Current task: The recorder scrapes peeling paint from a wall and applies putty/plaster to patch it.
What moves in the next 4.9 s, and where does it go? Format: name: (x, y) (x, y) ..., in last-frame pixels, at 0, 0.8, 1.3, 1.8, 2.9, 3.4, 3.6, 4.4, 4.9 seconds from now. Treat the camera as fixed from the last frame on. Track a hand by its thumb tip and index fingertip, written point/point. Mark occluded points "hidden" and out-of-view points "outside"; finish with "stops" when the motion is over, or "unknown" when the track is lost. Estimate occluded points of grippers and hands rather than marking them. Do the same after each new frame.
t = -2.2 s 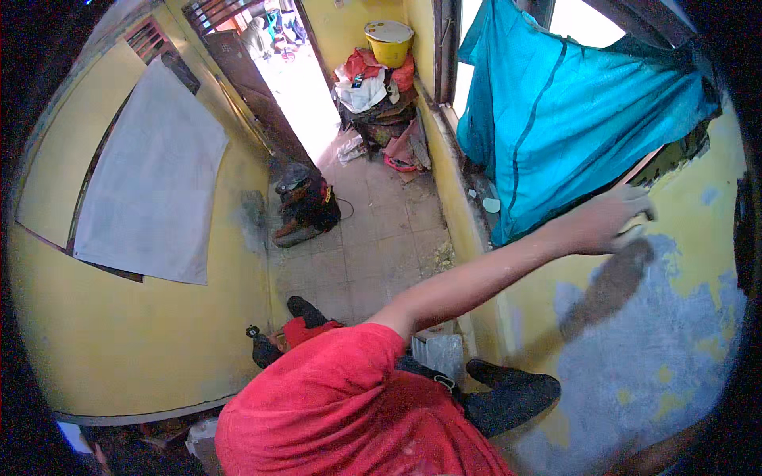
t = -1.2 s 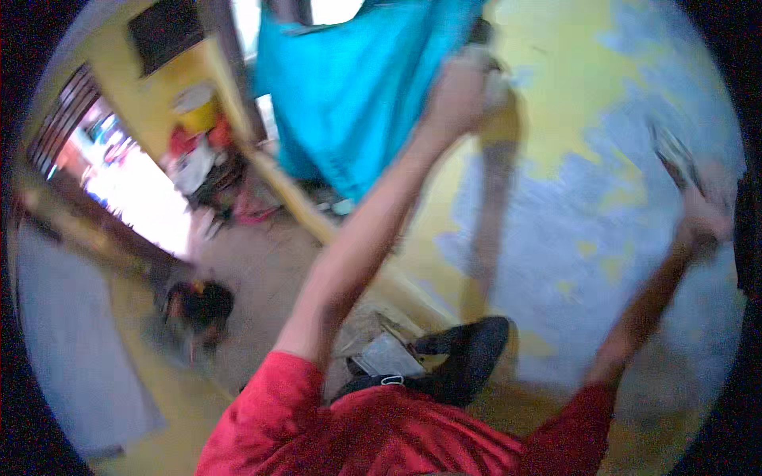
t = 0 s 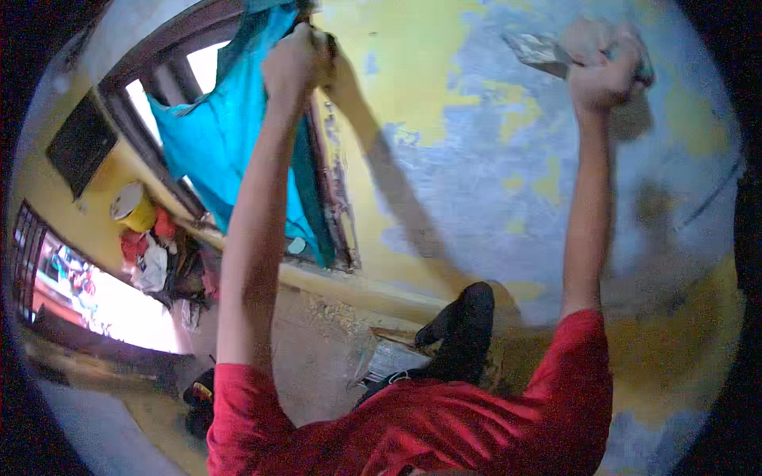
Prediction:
metal putty knife with grey and orange handle: (558, 57) (570, 42) (583, 41) (574, 40) (592, 45) (583, 42) (583, 41) (568, 65) (580, 96)
right hand: (598, 32)/(604, 38) (652, 7)/(641, 33) (651, 11)/(640, 34) (656, 26)/(641, 44) (650, 17)/(640, 41) (656, 21)/(639, 40) (647, 10)/(637, 35) (620, 24)/(615, 51) (643, 83)/(631, 104)

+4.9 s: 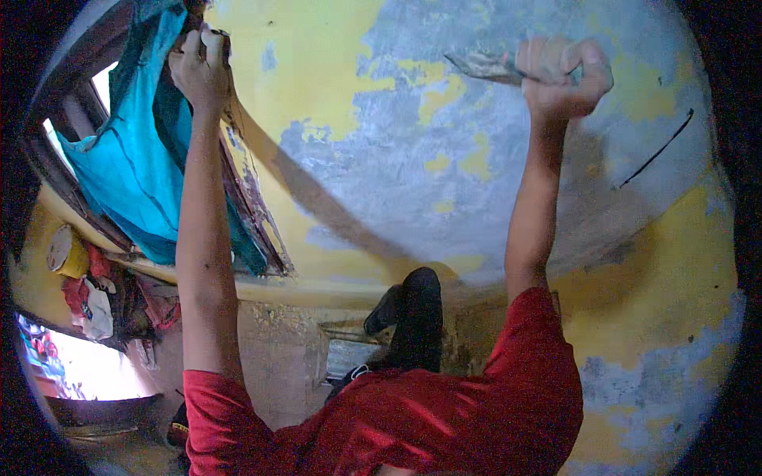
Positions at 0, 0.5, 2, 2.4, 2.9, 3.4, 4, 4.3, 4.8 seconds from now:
metal putty knife with grey and orange handle: (510, 67) (496, 66) (452, 58) (459, 69) (460, 56) (455, 56) (453, 48) stops
left hand: (211, 32)/(206, 36) (204, 44)/(203, 35) (201, 34)/(192, 36) (207, 34)/(196, 34) (200, 37)/(195, 36) (214, 34)/(211, 33) (206, 34)/(198, 32) (209, 32)/(200, 29) (205, 34)/(192, 28)
right hand: (587, 51)/(571, 73) (588, 43)/(557, 62) outside/(509, 21) outside/(491, 22) outside/(517, 14) outside/(506, 26) outside/(512, 22) outside/(516, 25) outside/(519, 20)

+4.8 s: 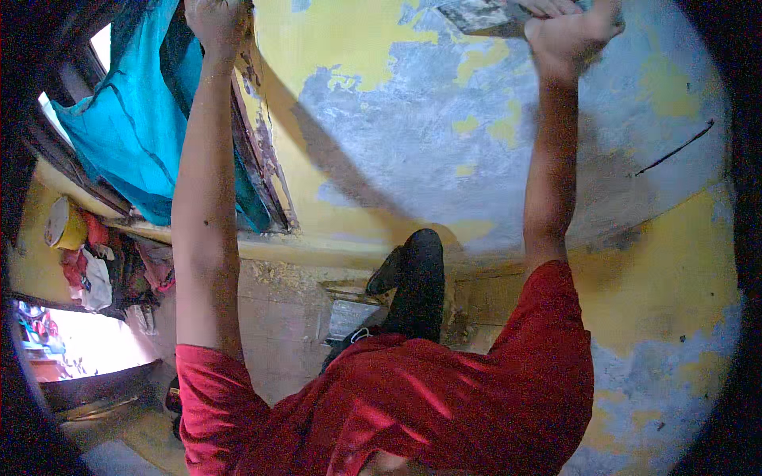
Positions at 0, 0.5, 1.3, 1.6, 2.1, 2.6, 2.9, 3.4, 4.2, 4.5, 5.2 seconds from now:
metal putty knife with grey and orange handle: (508, 12) (483, 16) (491, 18) (501, 21) (507, 50) (504, 57) (476, 63) (474, 92) (469, 133) (451, 111) (449, 88)
right hand: outside/(581, 5) outside/(564, 4) outside/(567, 16) outside/(567, 18) (599, 53)/(574, 76) (603, 64)/(578, 88) (579, 92)/(554, 103) (536, 113)/(523, 119) (457, 167)/(456, 151) (450, 137)/(473, 107) (444, 124)/(452, 91)

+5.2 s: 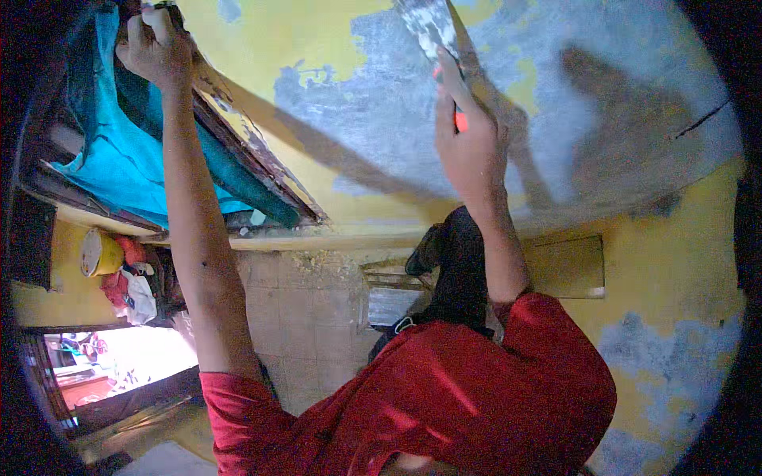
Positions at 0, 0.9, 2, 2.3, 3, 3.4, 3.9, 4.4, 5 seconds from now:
metal putty knife with grey and orange handle: (442, 57) (458, 64) (453, 51) (448, 64) (438, 56) (449, 61) (446, 59) (432, 60) (440, 75)
right hand: (445, 101)/(446, 61) (459, 99)/(458, 59) (454, 93)/(453, 52) (451, 104)/(444, 65) (449, 101)/(442, 69) (453, 106)/(449, 69) (452, 103)/(447, 66) (444, 106)/(437, 66) (447, 114)/(439, 82)

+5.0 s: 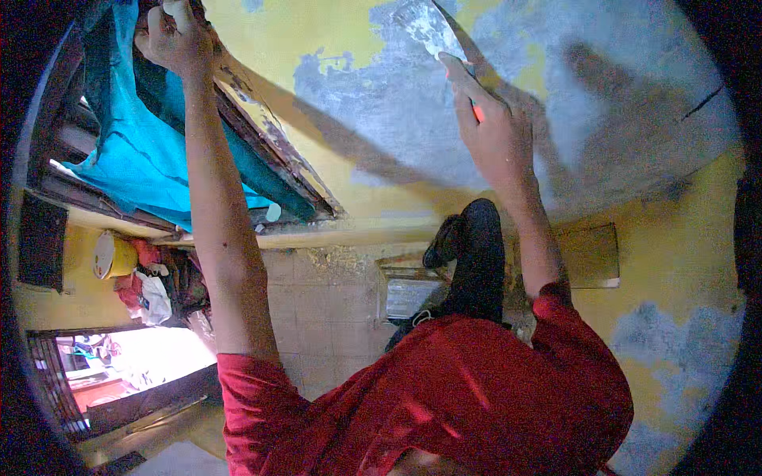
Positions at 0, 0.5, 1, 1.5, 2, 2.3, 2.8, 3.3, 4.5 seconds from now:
metal putty knife with grey and orange handle: (449, 56) (437, 55) (430, 53) (434, 54) (434, 50) (433, 48) (431, 40) (421, 42) (398, 31)
left hand: (168, 3)/(169, 13) (177, 8)/(164, 4) (178, 2)/(165, 9) (176, 1)/(168, 9) (180, 2)/(174, 9) (170, 3)/(168, 13) (171, 3)/(175, 13) (178, 5)/(168, 9) outside
right hand: (458, 92)/(448, 62) (444, 92)/(435, 56) (436, 92)/(427, 56) (435, 86)/(426, 51) (433, 83)/(427, 48) (438, 82)/(430, 45) (444, 82)/(433, 38) (424, 87)/(409, 36) (415, 70)/(383, 24)

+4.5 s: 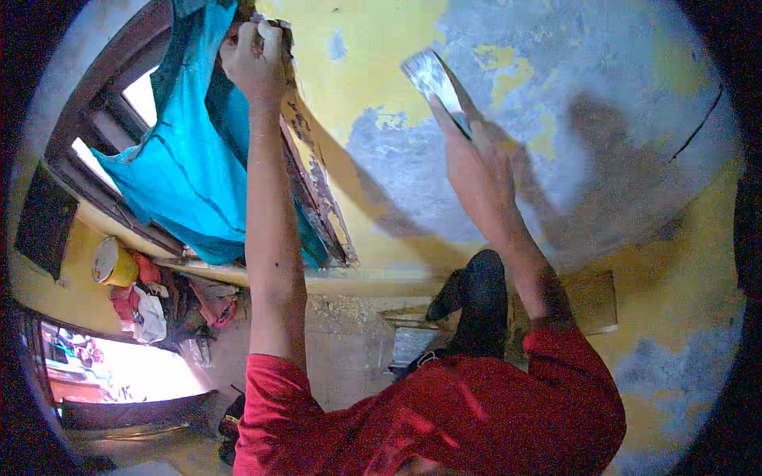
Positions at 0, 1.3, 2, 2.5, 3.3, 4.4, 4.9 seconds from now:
metal putty knife with grey and orange handle: (448, 104) outside outside outside hidden hidden hidden
right hand: (456, 137)/(438, 96) (419, 37)/outside (452, 10)/outside outside unknown

